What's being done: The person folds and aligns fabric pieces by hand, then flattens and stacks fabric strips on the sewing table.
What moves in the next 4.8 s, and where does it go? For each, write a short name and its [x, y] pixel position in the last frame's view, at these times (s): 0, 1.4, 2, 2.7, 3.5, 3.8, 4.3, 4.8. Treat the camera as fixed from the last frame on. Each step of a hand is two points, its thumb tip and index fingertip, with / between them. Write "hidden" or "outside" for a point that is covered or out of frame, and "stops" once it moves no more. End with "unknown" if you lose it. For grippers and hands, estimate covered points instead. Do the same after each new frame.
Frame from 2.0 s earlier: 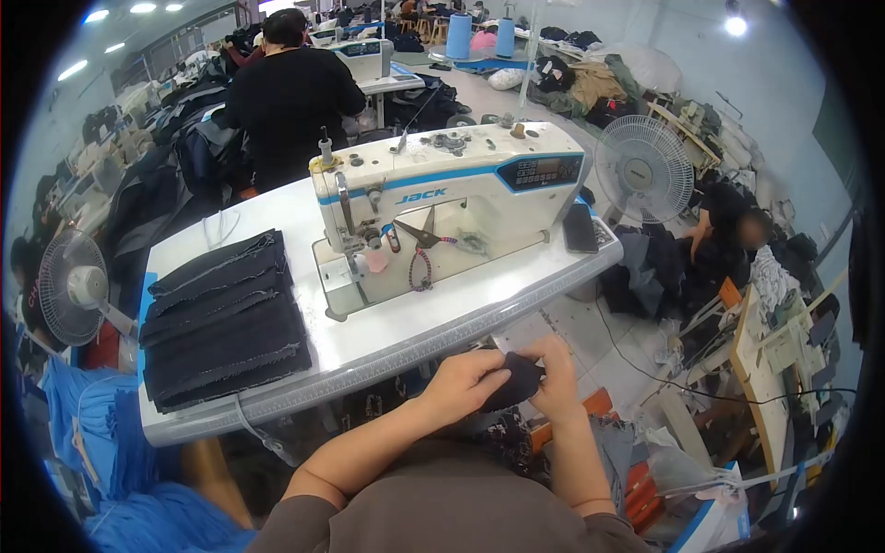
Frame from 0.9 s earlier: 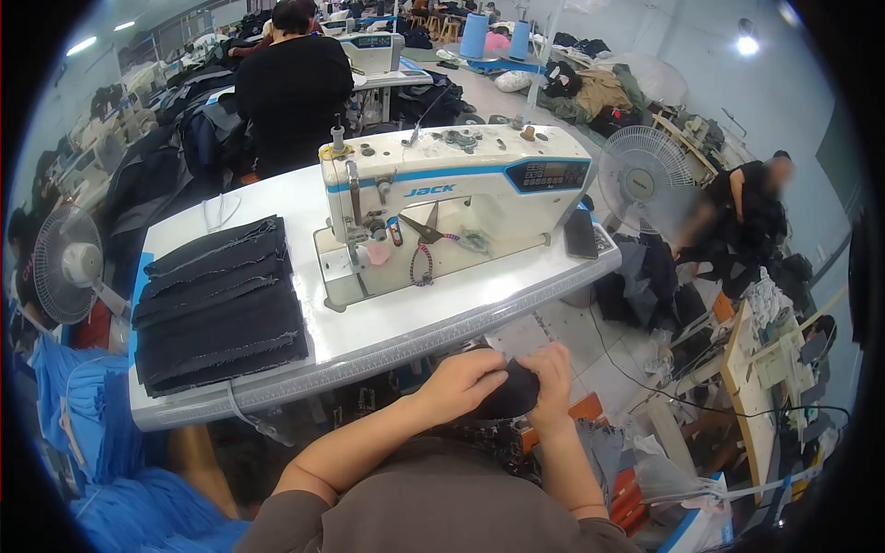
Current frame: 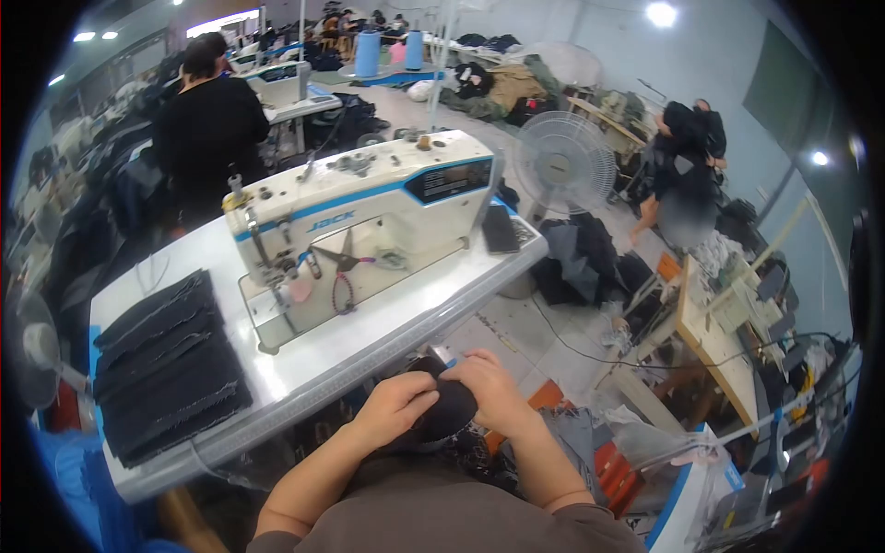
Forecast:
dark denim strip: [448, 406] [452, 403] [455, 410] [438, 420] [428, 423] [422, 432] [413, 429] [417, 425]
left hand: [437, 397]/[431, 397] [441, 397]/[433, 396] [439, 414]/[433, 409] [420, 405]/[419, 404] [418, 408]/[412, 402] [423, 407]/[416, 402] [413, 408]/[412, 395] [420, 400]/[422, 396]
right hand: [450, 397]/[446, 377] [447, 392]/[455, 379] [452, 392]/[458, 380] [464, 401]/[449, 391] [437, 407]/[440, 404] [436, 410]/[437, 412] [438, 405]/[433, 411] [426, 405]/[428, 402]

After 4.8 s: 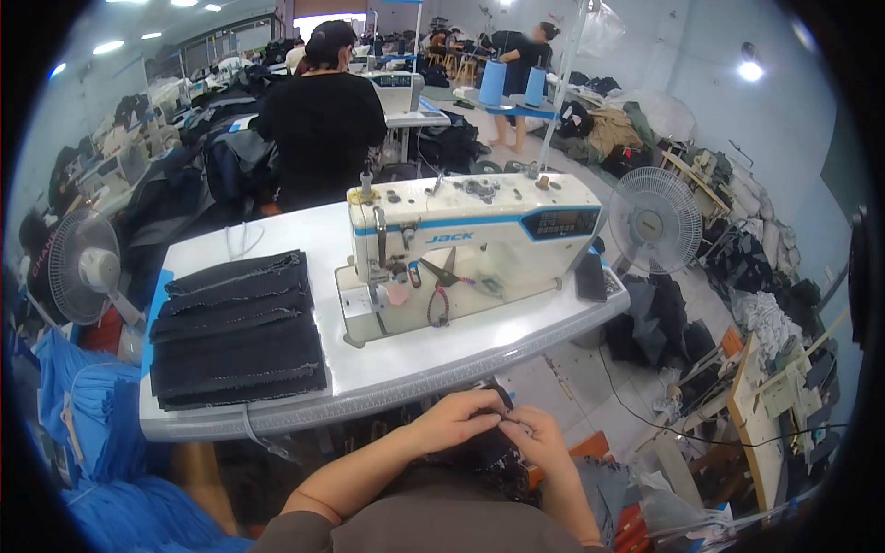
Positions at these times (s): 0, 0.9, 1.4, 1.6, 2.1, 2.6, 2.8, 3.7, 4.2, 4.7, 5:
dark denim strip: [488, 442] [473, 403] [488, 453] [492, 470] [500, 475] [492, 427] [496, 387] [457, 432] [446, 414] [502, 397] [506, 393]
left hand: [498, 420]/[500, 416] [396, 342]/[407, 333] [478, 411]/[484, 399] [469, 404]/[474, 407] [493, 433]/[496, 445] [460, 397]/[465, 371] [433, 369]/[438, 327] [420, 427]/[425, 418] [366, 391]/[370, 390] [397, 374]/[397, 334] [388, 379]/[396, 368]
right hand: [501, 426]/[503, 424] [534, 435]/[529, 424] [518, 460]/[531, 449] [545, 471]/[556, 459] [538, 481]/[546, 468] [556, 439]/[563, 429] [557, 412]/[565, 402] [513, 407]/[479, 420] [511, 442]/[497, 423] [585, 391]/[594, 368] [598, 388]/[611, 367]

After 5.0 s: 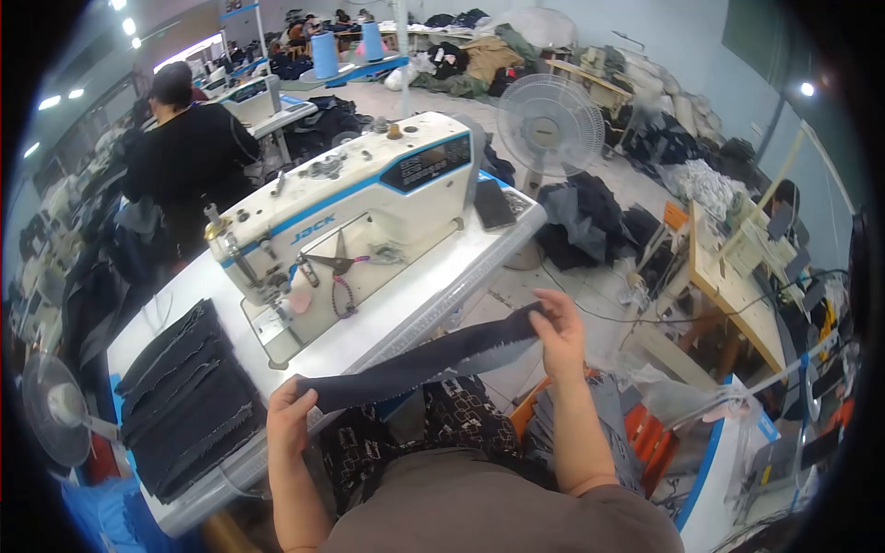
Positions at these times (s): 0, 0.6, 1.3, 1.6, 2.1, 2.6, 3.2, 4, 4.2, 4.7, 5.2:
dark denim strip: [426, 364] [371, 333] [387, 323] [381, 323] [370, 323] [371, 332] [373, 328] [373, 333] [372, 331] [389, 319] [380, 325]
left hand: [311, 392]/[315, 378] [308, 373]/[290, 345] [387, 388]/[371, 340] stops
right hand: [527, 321]/[532, 294] [454, 259]/[450, 244] [451, 251]/[446, 239] [438, 262]/[440, 241] [387, 334]/[386, 301] [390, 334]/[386, 300] [402, 314]/[414, 275] [395, 332]/[378, 305] [401, 331]/[383, 303] [415, 294]/[420, 265] [410, 295]/[424, 263]

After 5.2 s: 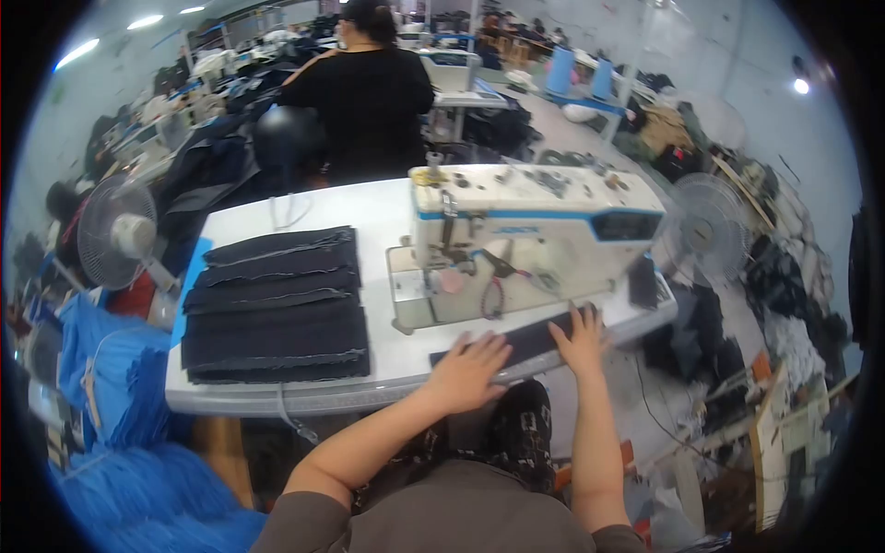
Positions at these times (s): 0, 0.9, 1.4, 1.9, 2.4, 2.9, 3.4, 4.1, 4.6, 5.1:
dark denim strip: [523, 343] [522, 351] [264, 309] [276, 325] stops
left hand: [500, 388]/[506, 345] [431, 382]/[429, 361] [156, 307]/[141, 285] [189, 325]/[179, 312] [269, 385]/[271, 367] [184, 360]/[214, 302] [164, 525]/outside outside outside [203, 399]/[305, 450]
right hand: [551, 328]/[573, 306] [589, 327]/[591, 311] [364, 299]/[358, 272] [359, 305]/[360, 275] [473, 368]/[466, 355] [601, 398]/[594, 394] [572, 402]/[569, 394] [574, 413]/[570, 402] stops

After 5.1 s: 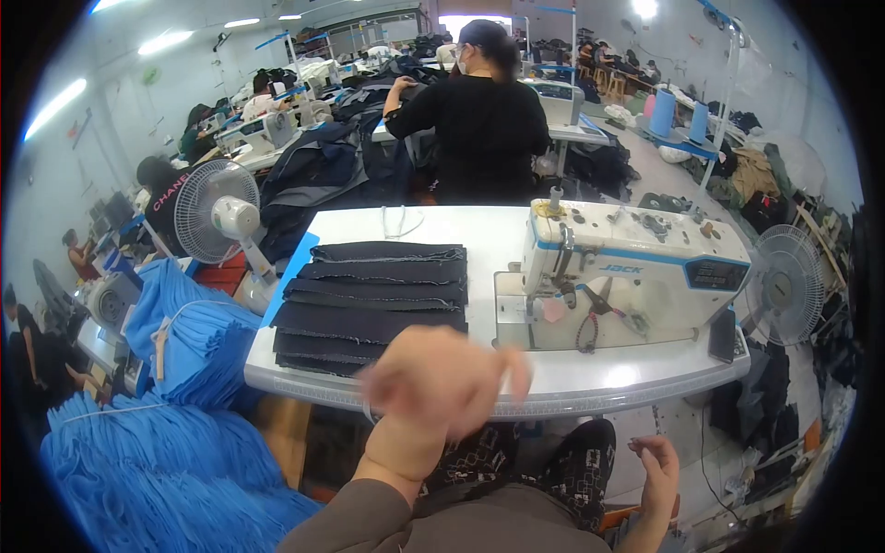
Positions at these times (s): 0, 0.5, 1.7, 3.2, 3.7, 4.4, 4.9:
dark denim strip with gray reverse: hidden hidden outside [641, 446] [599, 488] [620, 480] [611, 485]
left hand: [349, 372]/[443, 430] outside [463, 439]/[456, 446] [613, 463]/[629, 426] [582, 487]/[594, 483] [606, 480]/[617, 460] [600, 491]/[605, 494]
right hand: [642, 452]/[641, 441] [642, 454]/[641, 444] [663, 549]/[683, 534] [661, 451]/[662, 439] [629, 485]/[629, 460] [644, 465]/[639, 456] [645, 465]/[641, 455]

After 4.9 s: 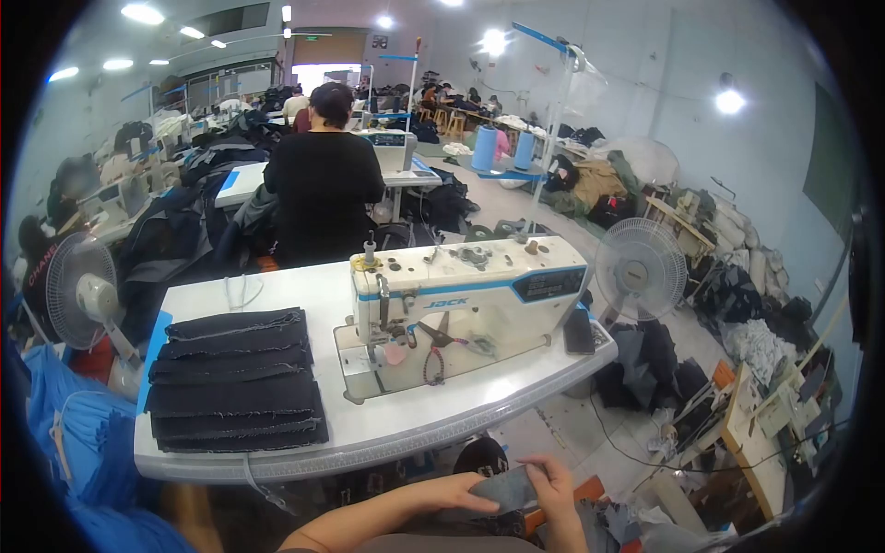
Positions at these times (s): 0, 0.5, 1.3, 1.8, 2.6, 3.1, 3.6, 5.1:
dark denim strip with gray reverse: [503, 492] [501, 504] [486, 497] [474, 492] [493, 481] [483, 489] [487, 487] [505, 469]
left hand: [495, 500]/[503, 501] [494, 491]/[496, 491] [480, 492]/[482, 486] [469, 483]/[471, 476] [486, 460]/[482, 455] [480, 467]/[477, 460] [483, 469]/[478, 459] [498, 461]/[493, 459]
right hand: [529, 466]/[520, 459] [509, 483]/[507, 470] [496, 499]/[492, 492] [476, 514]/[468, 503] [500, 494]/[494, 479] [488, 509]/[475, 498] [488, 521]/[481, 508] [504, 453]/[514, 442]

